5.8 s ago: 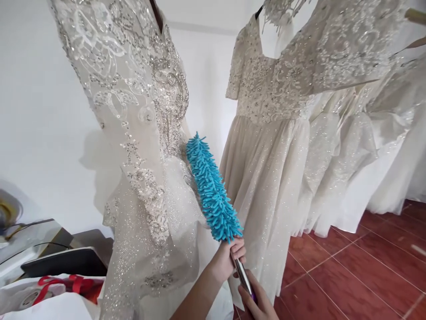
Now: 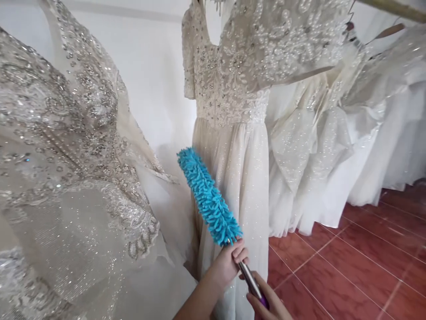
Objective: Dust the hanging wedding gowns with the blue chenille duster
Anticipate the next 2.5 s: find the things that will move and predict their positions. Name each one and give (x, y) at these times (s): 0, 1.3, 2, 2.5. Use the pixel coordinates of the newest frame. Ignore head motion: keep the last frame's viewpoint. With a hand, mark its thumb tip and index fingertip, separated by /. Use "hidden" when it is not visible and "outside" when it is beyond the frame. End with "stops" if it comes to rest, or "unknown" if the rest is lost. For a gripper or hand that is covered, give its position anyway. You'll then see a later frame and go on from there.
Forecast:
blue chenille duster with purple handle: (220, 218) (219, 225) (226, 199) (217, 221)
left hand: (242, 242)/(236, 247) (243, 247)/(237, 246) (249, 216)/(243, 216) (237, 238)/(233, 235)

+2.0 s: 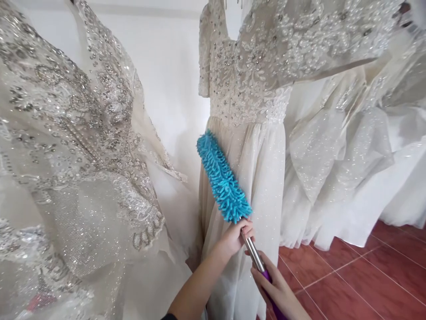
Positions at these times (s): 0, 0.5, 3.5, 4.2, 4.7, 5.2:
blue chenille duster with purple handle: (232, 201) (221, 222) (301, 177) (289, 179) (297, 191) (302, 171)
left hand: (255, 221)/(250, 220) (241, 242)/(237, 239) (353, 197)/(343, 208) (319, 187)/(314, 193) (327, 203)/(322, 205) (331, 178)/(324, 181)
right hand: (251, 262)/(246, 247) (244, 285)/(238, 272) (350, 234)/(322, 230) (329, 212)/(313, 216) unknown

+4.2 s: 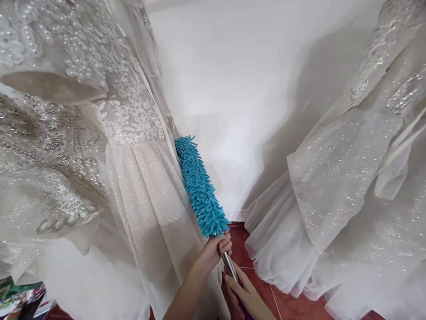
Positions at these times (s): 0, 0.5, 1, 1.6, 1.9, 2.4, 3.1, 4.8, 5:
blue chenille duster with purple handle: (209, 212) (223, 228) (225, 207) (216, 216) (222, 232) (214, 193) (221, 227) (225, 218) (206, 196)
left hand: (230, 236)/(222, 241) (247, 260)/(244, 259) (246, 231)/(242, 231) (232, 230)/(229, 231) (239, 246)/(236, 245) (233, 211)/(230, 213) (236, 241)/(234, 239) (243, 248)/(236, 259) (221, 215)/(214, 224)

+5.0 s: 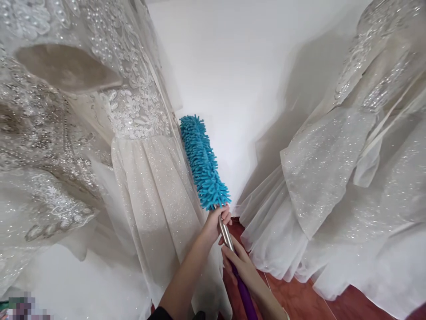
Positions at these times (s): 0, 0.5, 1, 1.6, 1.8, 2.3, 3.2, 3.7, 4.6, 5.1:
blue chenille duster with purple handle: (212, 190) (219, 226) (273, 234) outside outside (401, 163) (404, 160) (391, 179) outside outside
left hand: (229, 207)/(223, 217) (233, 239)/(230, 240) (295, 259)/(289, 257) outside outside outside outside outside outside outside
right hand: (222, 244)/(218, 245) (227, 268)/(226, 270) (286, 292)/(281, 279) outside outside outside outside outside outside outside

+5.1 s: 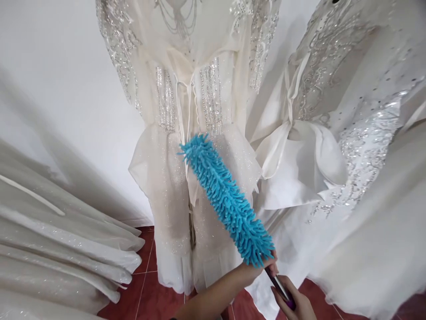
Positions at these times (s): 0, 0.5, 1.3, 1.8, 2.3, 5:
blue chenille duster with purple handle: (239, 220) (217, 226) (231, 230) (240, 232) (319, 213) outside
left hand: (277, 259)/(275, 262) (262, 268)/(257, 270) unknown
right hand: (270, 289)/(271, 284) (255, 290)/(255, 287) unknown

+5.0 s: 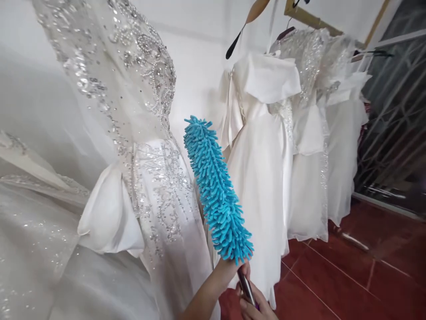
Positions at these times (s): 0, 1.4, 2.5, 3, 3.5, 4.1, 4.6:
blue chenille duster with purple handle: (224, 215) (214, 194) (215, 186) (209, 200) (217, 196) (210, 190) (215, 208)
left hand: (249, 255)/(243, 272) (229, 207)/(228, 216) (228, 197)/(225, 208) (222, 208)/(218, 218) (229, 203)/(226, 211) (223, 197)/(217, 208) (228, 214)/(224, 217)
right hand: (242, 291)/(238, 292) (230, 237)/(228, 241) (226, 229)/(224, 234) (222, 236)/(218, 240) (231, 227)/(227, 233) (226, 226)/(222, 233) (230, 237)/(228, 243)

